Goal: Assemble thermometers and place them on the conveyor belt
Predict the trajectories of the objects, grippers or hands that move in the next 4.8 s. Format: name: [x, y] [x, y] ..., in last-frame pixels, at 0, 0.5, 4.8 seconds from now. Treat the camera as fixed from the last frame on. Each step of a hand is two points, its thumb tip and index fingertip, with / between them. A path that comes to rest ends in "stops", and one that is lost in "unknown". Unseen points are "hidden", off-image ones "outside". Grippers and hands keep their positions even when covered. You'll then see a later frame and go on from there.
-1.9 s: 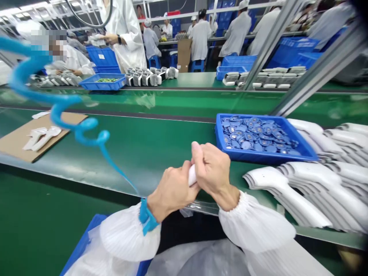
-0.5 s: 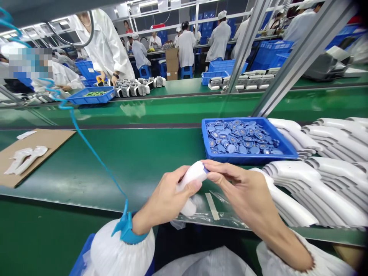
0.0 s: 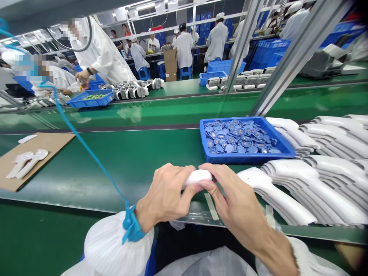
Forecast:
white thermometer housing: [195, 179] [193, 193] hidden
small blue cap: [188, 176] [177, 181] hidden
left hand: [199, 182]/[198, 175] [185, 166]/[177, 187] unknown
right hand: [205, 178]/[199, 169] [195, 202]/[192, 192] unknown

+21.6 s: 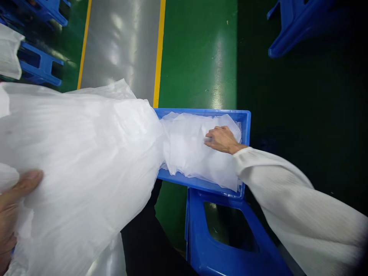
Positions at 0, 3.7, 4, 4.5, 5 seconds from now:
right hand: [205, 142]/[207, 142] [168, 154]/[170, 151] [175, 146]/[177, 145] [212, 147]/[212, 138] [214, 148]/[217, 137]

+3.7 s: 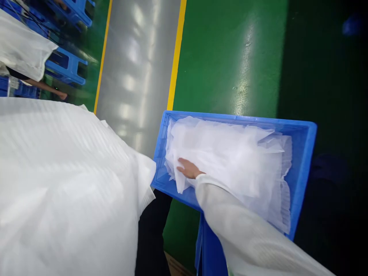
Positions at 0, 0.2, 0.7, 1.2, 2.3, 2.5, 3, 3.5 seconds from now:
white foam packing sheets: hidden hidden [222, 159] [218, 162] [260, 192] [260, 192] [260, 192] hidden
right hand: [180, 165]/[182, 161] [189, 158]/[191, 156] [240, 170]/[241, 156] [238, 164]/[244, 149] outside unknown

